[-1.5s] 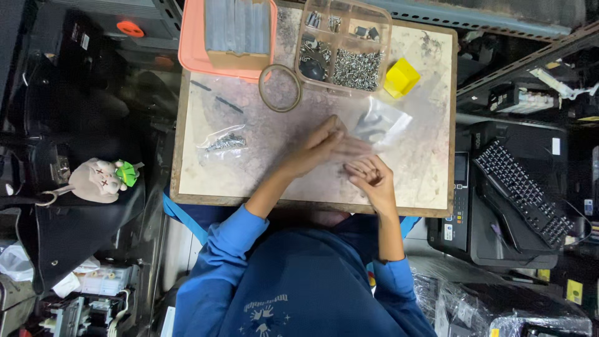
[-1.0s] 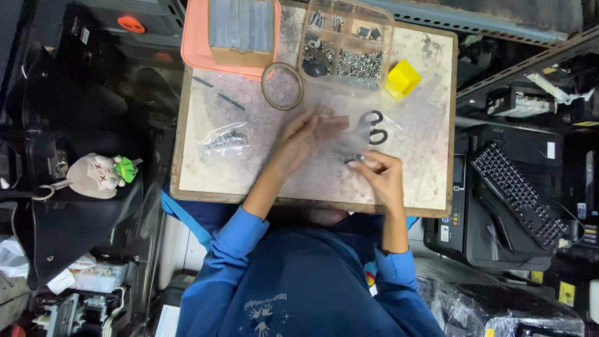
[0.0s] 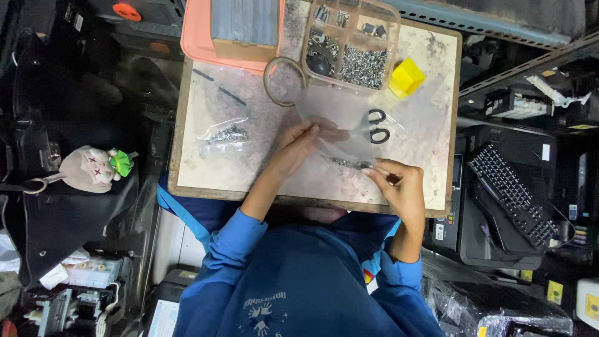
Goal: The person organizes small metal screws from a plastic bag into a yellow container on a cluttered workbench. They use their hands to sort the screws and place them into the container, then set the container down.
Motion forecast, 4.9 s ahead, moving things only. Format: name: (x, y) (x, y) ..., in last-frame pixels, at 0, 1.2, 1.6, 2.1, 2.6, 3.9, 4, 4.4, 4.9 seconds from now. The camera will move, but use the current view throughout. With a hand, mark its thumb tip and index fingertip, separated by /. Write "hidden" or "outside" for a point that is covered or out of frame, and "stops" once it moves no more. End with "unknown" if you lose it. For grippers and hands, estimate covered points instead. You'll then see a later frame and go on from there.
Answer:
clear plastic bag of small screws: (343, 140) (323, 159) (325, 159) (325, 163) (323, 164) (321, 161) stops
left hand: (319, 125)/(334, 124) (322, 130)/(334, 134) (312, 129)/(312, 114) (308, 182)/(317, 170) (305, 171)/(305, 173) (309, 168)/(310, 168) (312, 174)/(316, 172) (299, 175)/(309, 166) (302, 167)/(300, 163)
right hand: (367, 173)/(368, 166) (331, 176)/(335, 168) (362, 163)/(361, 162) (327, 188)/(330, 164) (333, 174)/(335, 176) (327, 176)/(322, 175) (327, 175)/(323, 172) (330, 176)/(327, 167) (336, 173)/(333, 167)

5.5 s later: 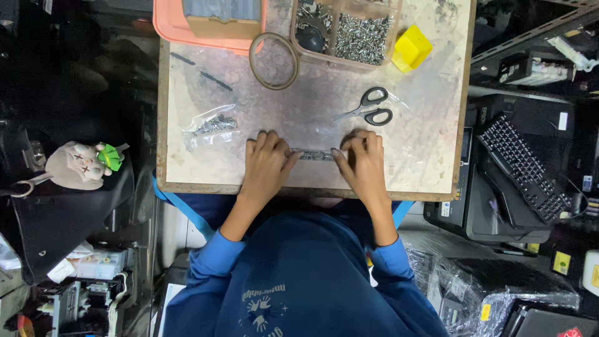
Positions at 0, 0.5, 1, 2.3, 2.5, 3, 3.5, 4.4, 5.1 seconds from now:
left hand: (299, 152)/(286, 156) (322, 124)/(331, 115) (322, 124)/(334, 112) (317, 142)/(330, 130) (313, 136)/(329, 126) (310, 128)/(328, 126) (298, 138)/(303, 133) (314, 154)/(329, 138) (296, 159)/(300, 155)
right hand: (334, 151)/(345, 152) (307, 154)/(291, 147) (311, 156)/(296, 151) (326, 158)/(318, 155) (314, 159)/(309, 153) (298, 153)/(292, 152) (342, 157)/(337, 153) (323, 157)/(315, 154) (329, 163)/(326, 160)

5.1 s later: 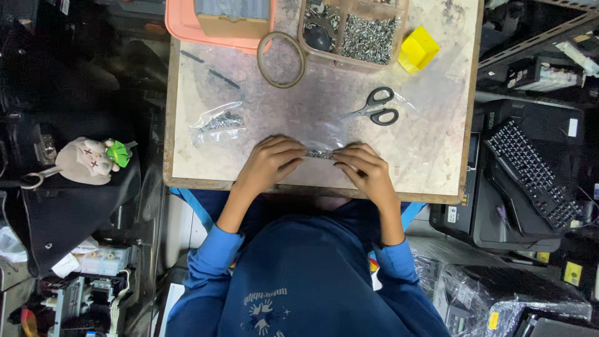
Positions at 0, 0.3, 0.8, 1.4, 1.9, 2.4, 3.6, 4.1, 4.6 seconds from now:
clear plastic bag of small screws: (319, 151) (318, 152) (320, 149) (321, 145) (322, 145) (322, 142) (324, 137) stops
left hand: (302, 157)/(306, 154) (300, 155)/(301, 150) (299, 155)/(298, 148) (298, 144)/(290, 151) (305, 152)/(308, 152) (301, 147)/(300, 143) (302, 147)/(307, 143) (299, 141)/(301, 133) (302, 137)/(300, 134)
right hand: (334, 162)/(332, 158) (337, 160)/(337, 151) (342, 152)/(339, 148) (341, 139)/(352, 146) (339, 153)/(337, 148) (344, 144)/(340, 137) (343, 144)/(341, 136) (346, 138)/(344, 130) (350, 134)/(350, 121)

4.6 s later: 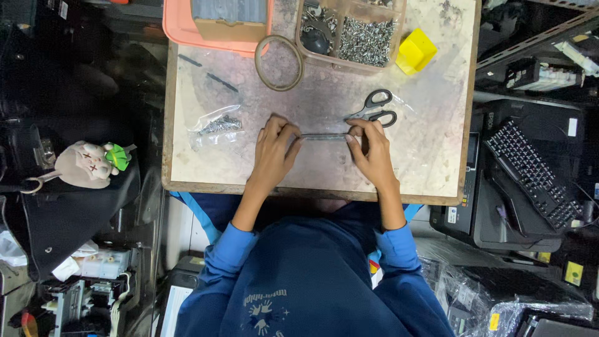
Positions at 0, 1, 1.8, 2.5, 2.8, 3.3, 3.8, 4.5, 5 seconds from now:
left hand: (300, 139)/(298, 137) (307, 147)/(313, 137) (309, 142)/(307, 125) (304, 138)/(295, 143) (311, 148)/(315, 144) (307, 148)/(309, 139) (306, 144)/(306, 138) (306, 136)/(302, 138) (311, 144)/(313, 139)
right hand: (348, 136)/(349, 123) (341, 144)/(339, 133) (349, 139)/(352, 125) (355, 138)/(357, 134) (343, 146)/(343, 141) (347, 141)/(344, 133) (353, 135)/(352, 129) (354, 132)/(358, 134) (346, 139)/(347, 127)

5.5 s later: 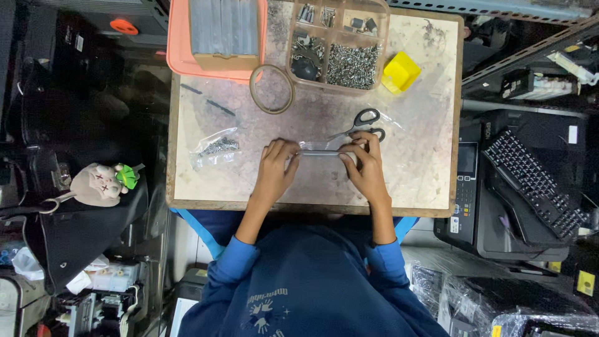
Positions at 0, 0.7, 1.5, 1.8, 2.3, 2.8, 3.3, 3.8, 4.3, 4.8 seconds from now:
clear plastic bag of small screws: (319, 152) (325, 151) (317, 140) (317, 138) (316, 139) (312, 140) stops
left hand: (298, 157)/(300, 152) (312, 155)/(312, 146) (307, 145)/(308, 140) (306, 144)/(306, 142) (305, 144)/(305, 144) (306, 143)/(303, 146) (306, 143)/(302, 147) (305, 144)/(302, 146) (306, 146)/(303, 146) (304, 145)/(303, 140)
right hand: (342, 154)/(340, 152) (341, 151)/(345, 143) (353, 112)/(360, 114) (343, 97)/(346, 88) (343, 94)/(344, 93) (313, 118)/(317, 118) (313, 143)/(311, 138) (316, 148)/(315, 147) (312, 144)/(311, 136) (311, 149)/(314, 131)

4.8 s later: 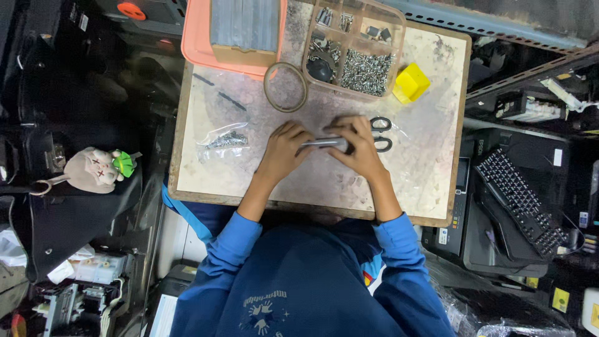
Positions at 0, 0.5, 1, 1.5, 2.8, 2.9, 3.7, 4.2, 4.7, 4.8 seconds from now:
clear plastic bag of small screws: (321, 142) (255, 107) stops
clear plastic bag of small screws: (226, 140) (226, 140) (226, 140) (227, 138) (317, 165) (325, 163) (345, 156) (352, 163) (327, 163) (327, 163)
left hand: (314, 146)/(314, 141) (255, 115)/(253, 128) (263, 127)/(224, 108) (215, 116)/(201, 117) (301, 147)/(305, 144) (306, 155)/(308, 129) (330, 148)/(340, 137) (340, 163)/(354, 158) (343, 138)/(353, 138) (342, 126)/(350, 126)
right hand: (322, 150)/(327, 132) (356, 130)/(363, 115) (357, 127)/(363, 117) (359, 126)/(363, 118) (322, 175)/(326, 146) (332, 172)/(347, 143) (366, 182)/(369, 170) (348, 184)/(354, 168) (332, 179)/(335, 176) (329, 175)/(333, 171)

